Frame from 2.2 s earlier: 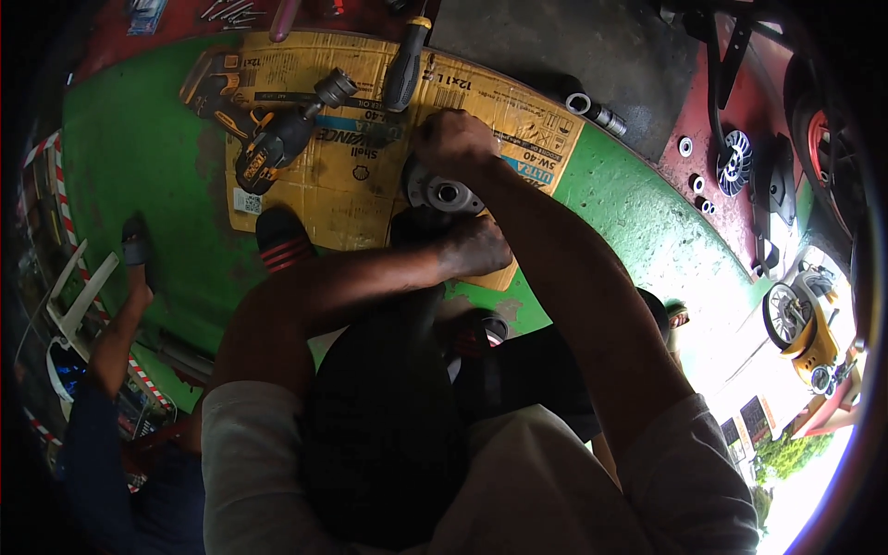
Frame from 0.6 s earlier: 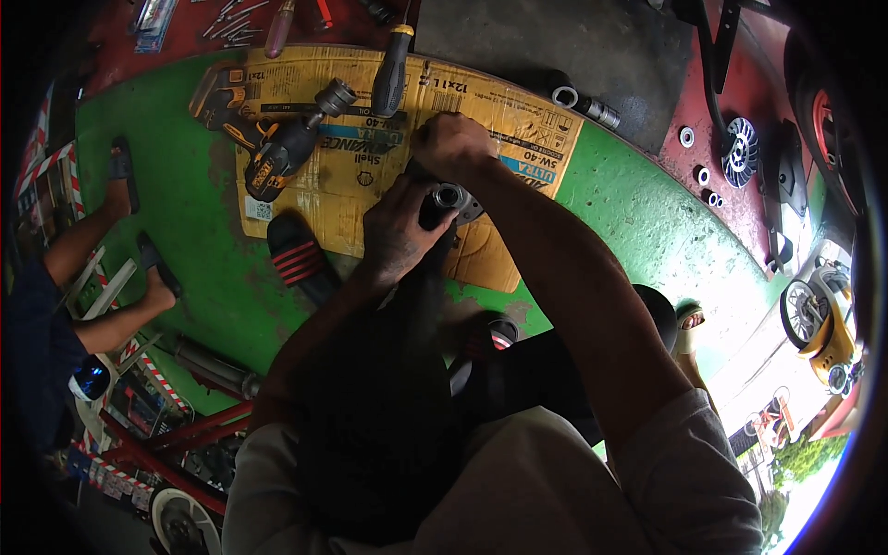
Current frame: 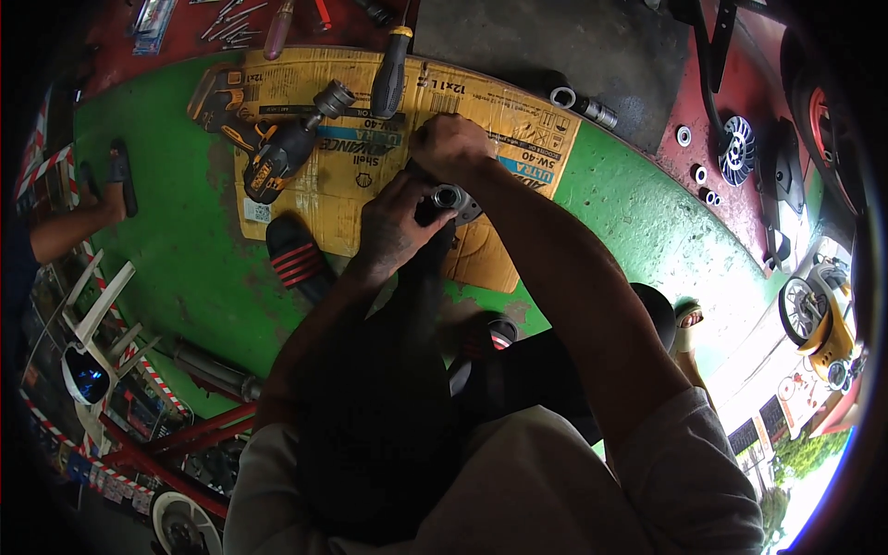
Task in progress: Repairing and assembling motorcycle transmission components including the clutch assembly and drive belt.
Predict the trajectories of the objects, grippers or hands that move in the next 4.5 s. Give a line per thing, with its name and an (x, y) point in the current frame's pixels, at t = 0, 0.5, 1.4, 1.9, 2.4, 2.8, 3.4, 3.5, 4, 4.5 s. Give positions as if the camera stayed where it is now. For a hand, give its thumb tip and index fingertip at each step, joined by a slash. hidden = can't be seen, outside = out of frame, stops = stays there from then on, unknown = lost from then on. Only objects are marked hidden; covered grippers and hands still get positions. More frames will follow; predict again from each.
large clutch nut: (447, 198) (447, 198) (447, 196) (447, 197) (447, 197) (447, 197) (447, 197) (444, 198) (397, 202) (397, 202)
left hand: (450, 215)/(436, 188) (441, 218)/(440, 182) (454, 213)/(430, 181) (451, 215)/(435, 185) (457, 212)/(430, 186) (457, 212)/(429, 186) (447, 214)/(430, 183) (444, 215)/(431, 184) (430, 204)/(403, 184) (427, 205)/(397, 192)

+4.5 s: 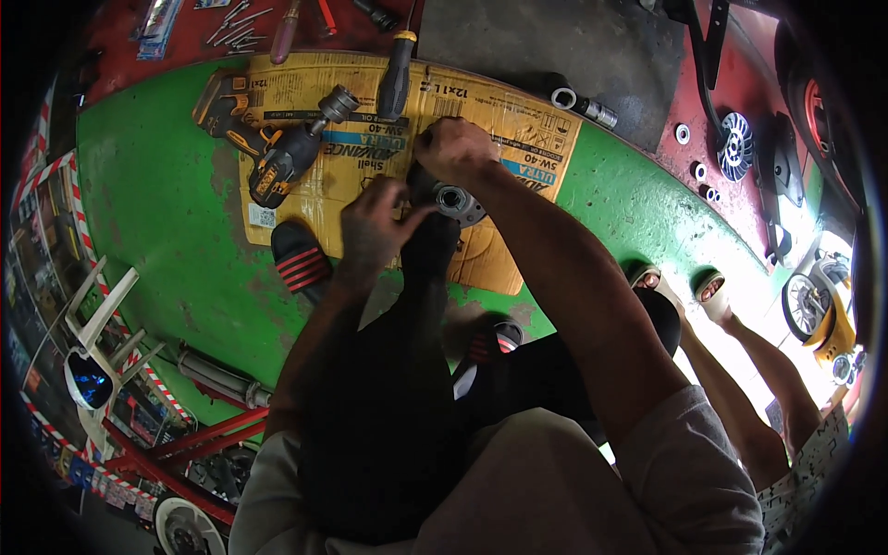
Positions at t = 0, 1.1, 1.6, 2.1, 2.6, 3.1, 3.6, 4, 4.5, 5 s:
round metal clutch pulley assembly: (451, 198) (454, 194) (459, 198) (449, 185) (443, 185) (441, 187) (447, 193) (442, 188) (451, 185) (460, 182)
large clutch nut: (402, 205) (451, 196) (453, 197) hidden hidden hidden hidden hidden (457, 192) hidden
large impact socket: (339, 104) (339, 104) (339, 104) (339, 104) (339, 104) (339, 104) (339, 104) (339, 104) (366, 143) hidden
left hand: (432, 208)/(402, 195) (458, 210)/(438, 182) (458, 212)/(450, 180) (372, 269)/(359, 240) (227, 415)/(216, 402) (253, 446)/(243, 436) (268, 243)/(251, 217) (346, 121)/(328, 110) (373, 146)/(361, 137) (457, 216)/(468, 197)
right hand: (417, 137)/(436, 147) (408, 139)/(439, 147) (418, 128)/(434, 141) (403, 162)/(424, 141) (404, 160)/(419, 143) (406, 160)/(421, 143) (417, 162)/(430, 146) (427, 165)/(434, 145) (474, 126)/(457, 116) (517, 197)/(506, 171)

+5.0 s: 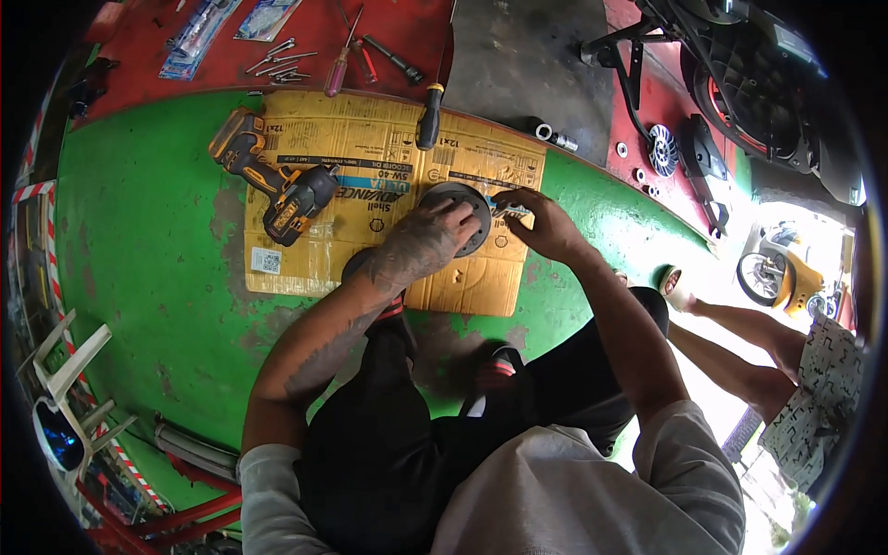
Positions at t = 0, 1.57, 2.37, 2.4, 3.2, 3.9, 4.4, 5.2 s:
left hand: (464, 240)/(472, 222) (444, 257)/(426, 208) (441, 261)/(435, 197) (441, 262)/(437, 198) (442, 264)/(441, 198) (448, 260)/(442, 194) (442, 266)/(438, 209) (443, 261)/(442, 196)
right hand: (509, 220)/(497, 200) (479, 247)/(440, 233) (463, 252)/(445, 235) (465, 255)/(446, 239) (455, 246)/(443, 215) (440, 243)/(447, 226) (471, 254)/(446, 253) (465, 255)/(446, 207)

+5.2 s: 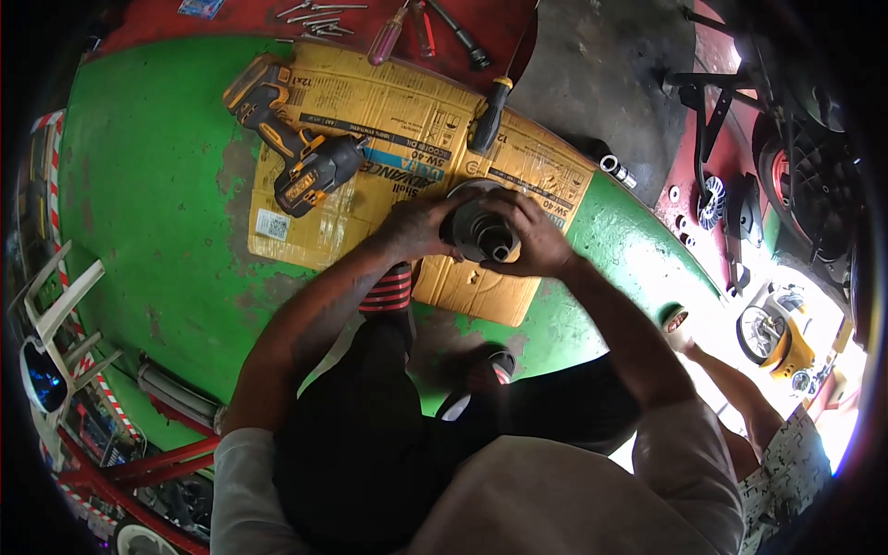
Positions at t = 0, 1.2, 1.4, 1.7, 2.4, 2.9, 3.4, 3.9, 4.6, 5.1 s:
large impact socket: (495, 243) (492, 237) (492, 237) (479, 236) (476, 237) (483, 237) stops
yellow and black cordless impact wrench: (294, 144) (294, 144) (296, 144) (296, 191) (416, 278) (449, 248) (455, 285) stops
left hand: (462, 260)/(476, 191) (279, 155)/(311, 117) (285, 146)/(325, 121) (296, 219)/(331, 161) (391, 264)/(416, 243) (433, 265)/(497, 220) (453, 302)/(491, 227) (464, 300)/(496, 231) (463, 305)/(484, 231) (461, 310)/(481, 231)
right hand: (487, 262)/(480, 210) (498, 261)/(527, 203) (485, 263)/(509, 212) (467, 236)/(474, 218) (457, 240)/(472, 214) (455, 240)/(466, 210) (456, 246)/(466, 209) stops

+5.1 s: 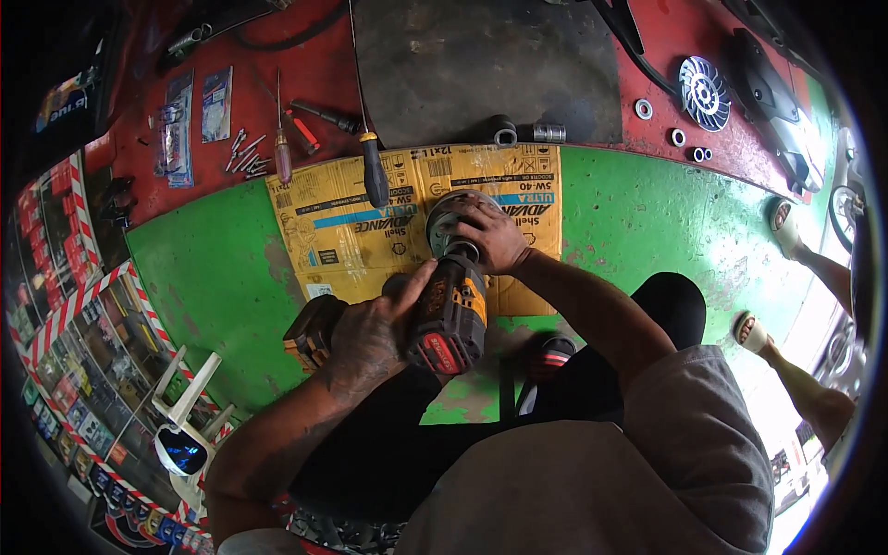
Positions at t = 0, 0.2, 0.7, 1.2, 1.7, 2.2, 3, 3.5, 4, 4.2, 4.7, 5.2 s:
round metal clutch pulley assembly: (459, 223) (459, 223) (459, 225) (457, 220) (462, 232) (462, 232) (464, 224) (476, 231) (496, 228) (499, 226) (497, 223) (465, 373)
large impact socket: (462, 251) (462, 250) (462, 251) (447, 247) (431, 243) (417, 258) (413, 264) stops
yellow and black cordless impact wrench: (419, 319) (420, 315) (418, 319) (419, 309) (370, 298) (342, 261) (356, 260) (343, 285) stops
black toothed drive belt: (290, 28) (290, 28) (290, 28) (290, 28) (290, 28) (290, 28) (290, 28) (290, 28) (290, 28) (287, 12) (189, 106) (249, 382)
left hand: (435, 331)/(426, 261) (439, 324)/(430, 251) (435, 327)/(430, 255) (441, 320)/(426, 248) (391, 323)/(374, 291) (357, 261)/(320, 237) (360, 281)/(336, 242) (304, 265)/(309, 258) (327, 41)/(308, 15) (327, 28)/(313, 6) (250, 99)/(240, 84) (144, 326)/(165, 291)
right hand: (461, 261)/(448, 227) (460, 261)/(448, 226) (460, 261)/(445, 226) (457, 248)/(448, 215) (451, 252)/(447, 206) (469, 249)/(464, 204) (473, 260)/(445, 198) (499, 232)/(475, 194) (499, 262)/(495, 193) (496, 259)/(490, 195) (492, 257)/(489, 193) (352, 396)/(319, 342)

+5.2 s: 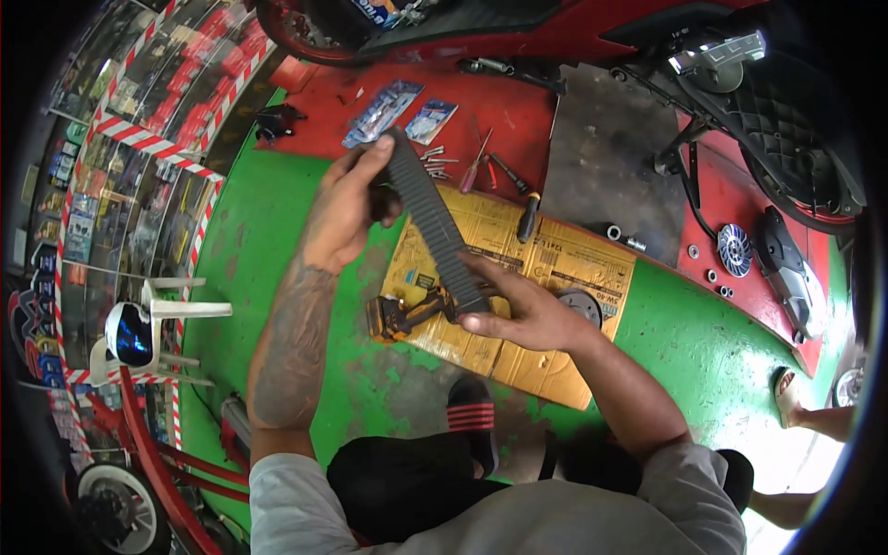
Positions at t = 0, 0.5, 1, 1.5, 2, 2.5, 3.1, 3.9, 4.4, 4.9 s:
round metal clutch pulley assembly: (576, 312) (576, 312) (576, 312) (557, 323) (562, 322) (558, 324) (555, 326) (520, 328) (520, 337) (783, 310)
black toothed drive belt: (431, 225) (531, 281) (484, 289) (469, 296) (453, 293) (410, 338) (420, 333) (499, 326) (491, 314) (570, 168)
left hand: (379, 139)/(394, 149) (498, 361)/(508, 343) (475, 318)/(506, 293) (426, 243)/(495, 255) (420, 275)/(429, 240) (408, 256)/(415, 241) (423, 249)/(433, 231) (495, 266)/(523, 251) (404, 254)/(391, 246) (470, 288)/(500, 255)
right hand: (468, 313)/(457, 271) (558, 184)/(508, 187) (543, 286)/(553, 271) (570, 350)/(555, 293) (572, 352)/(558, 295) (574, 350)/(559, 296) (576, 350)/(563, 293) (543, 313)/(546, 272) (529, 291)/(523, 258) (572, 206)/(625, 180)

